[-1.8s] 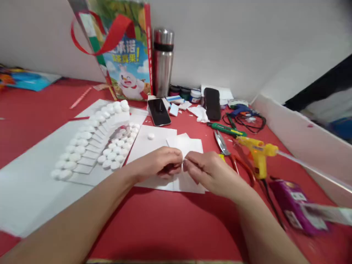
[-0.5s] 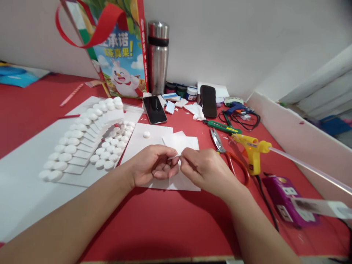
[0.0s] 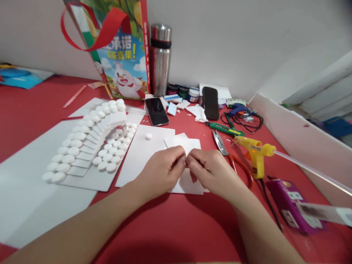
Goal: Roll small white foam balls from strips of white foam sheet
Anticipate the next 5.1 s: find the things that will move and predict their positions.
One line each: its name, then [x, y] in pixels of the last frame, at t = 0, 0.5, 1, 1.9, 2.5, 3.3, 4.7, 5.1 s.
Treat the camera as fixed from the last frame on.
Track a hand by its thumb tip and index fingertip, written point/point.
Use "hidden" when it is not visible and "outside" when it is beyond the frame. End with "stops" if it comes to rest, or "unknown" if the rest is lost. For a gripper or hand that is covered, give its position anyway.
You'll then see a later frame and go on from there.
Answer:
white foam strip: [186, 162] [190, 160] [198, 166] [189, 161] [200, 173] [189, 160] [204, 171] [194, 163]
left hand: [184, 160]/[181, 169] [180, 151]/[182, 155] [180, 150]/[182, 156] [180, 154]/[181, 155] [182, 159]/[188, 148] [181, 151]/[184, 155] stops
right hand: [191, 160]/[197, 174] [183, 149]/[185, 162] [186, 147]/[187, 158] [187, 151]/[187, 164] [189, 153]/[189, 161] [183, 150]/[184, 158] [188, 149]/[191, 148] [184, 149]/[188, 154]

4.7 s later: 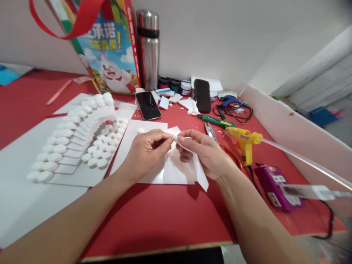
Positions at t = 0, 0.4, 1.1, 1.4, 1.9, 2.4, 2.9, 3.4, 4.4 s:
white foam strip: [195, 160] [185, 153] [188, 155] [191, 158] [176, 146] [185, 160] [175, 140] [174, 140] [194, 163]
left hand: [174, 140]/[177, 144] [173, 140]/[176, 146] [172, 139]/[174, 146] [173, 140]/[175, 147] [173, 143]/[176, 145] [173, 146]/[179, 136] [173, 141]/[178, 145] [173, 140]/[174, 142] [174, 139]/[173, 139]
right hand: [178, 139]/[181, 139] [175, 140]/[180, 144] [178, 135]/[179, 143] [178, 140]/[182, 143] [175, 144]/[179, 150] [175, 140]/[177, 144] [174, 141]/[177, 146] [174, 144]/[180, 148] [174, 137]/[177, 142]

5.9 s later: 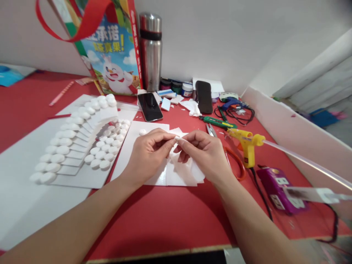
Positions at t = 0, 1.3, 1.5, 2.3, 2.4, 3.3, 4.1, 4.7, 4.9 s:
white foam strip: [180, 142] [195, 162] [196, 163] [182, 157] [182, 159] [179, 143] [184, 143] [181, 141] [180, 140]
left hand: [176, 141]/[179, 142] [179, 143]/[183, 143] [179, 143]/[182, 144] [176, 143]/[179, 145] [174, 143]/[180, 141] [179, 145]/[184, 149] [179, 141]/[181, 142] [178, 142]/[183, 142] [174, 144]/[183, 138]

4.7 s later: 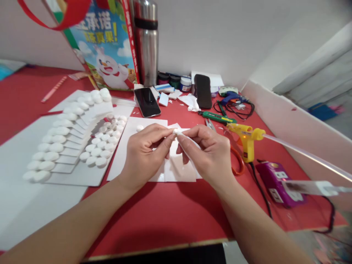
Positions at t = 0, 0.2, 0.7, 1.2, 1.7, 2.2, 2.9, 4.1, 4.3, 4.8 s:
white foam strip: [179, 136] [178, 134] [180, 138] [188, 147] [175, 132] [177, 132] [176, 134] [180, 135] [174, 131] [177, 135]
left hand: [175, 136]/[181, 136] [172, 139]/[181, 132] [178, 138]/[184, 138] [174, 137]/[183, 135] [175, 135]/[182, 134] [173, 138]/[184, 129] [173, 137]/[183, 134] [173, 134]/[182, 131] [170, 136]/[182, 129] [178, 137]/[187, 134]
right hand: [178, 137]/[181, 143] [177, 137]/[178, 143] [177, 139]/[180, 144] [182, 130]/[171, 134] [177, 134]/[177, 141] [178, 137]/[174, 143] [175, 137]/[173, 140] [179, 137]/[179, 141] [177, 138]/[176, 143] [178, 139]/[178, 143]

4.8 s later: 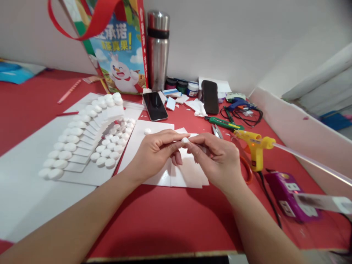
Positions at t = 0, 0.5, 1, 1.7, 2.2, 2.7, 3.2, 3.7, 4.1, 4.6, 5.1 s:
white foam strip: [186, 141] [193, 154] [191, 141] [187, 141] [193, 145] [185, 137] [187, 138] [184, 139] [192, 146] [188, 143] [185, 138]
left hand: [187, 143]/[195, 140] [182, 141]/[193, 141] [185, 141]/[193, 138] [184, 141]/[195, 138] [182, 141]/[193, 138] [182, 139]/[191, 135] [182, 145]/[197, 134] [183, 140]/[189, 138] stops
right hand: [186, 145]/[186, 148] [194, 133]/[183, 147] [189, 142]/[189, 151] [188, 143]/[187, 151] [193, 134]/[188, 146] [186, 141]/[181, 148] [191, 145]/[186, 154] [185, 144]/[182, 149] [199, 128]/[182, 137] [189, 141]/[178, 140] [190, 141]/[186, 145]

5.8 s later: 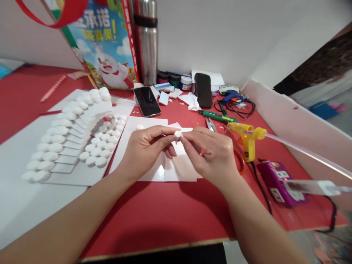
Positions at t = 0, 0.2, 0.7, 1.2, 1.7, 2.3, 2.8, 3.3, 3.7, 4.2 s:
white foam strip: [178, 135] [177, 135] [182, 139] [178, 134] [178, 133] [179, 135] [169, 133] [154, 139] [174, 145] [178, 136]
left hand: [178, 137]/[184, 134] [178, 138]/[185, 134] [174, 133]/[179, 129] [174, 133]/[180, 129] [175, 135]/[181, 130] [178, 137]/[183, 133] [172, 130]/[174, 128] [169, 140]/[171, 140] [172, 137]/[177, 136] [175, 138]/[181, 133]
right hand: [184, 139]/[179, 145] [181, 140]/[176, 145] [187, 125]/[171, 131] [177, 138]/[168, 136] [178, 137]/[181, 141] [182, 139]/[181, 145] [183, 137]/[178, 142] [205, 112]/[186, 141] [187, 125]/[180, 144] [174, 138]/[179, 143]

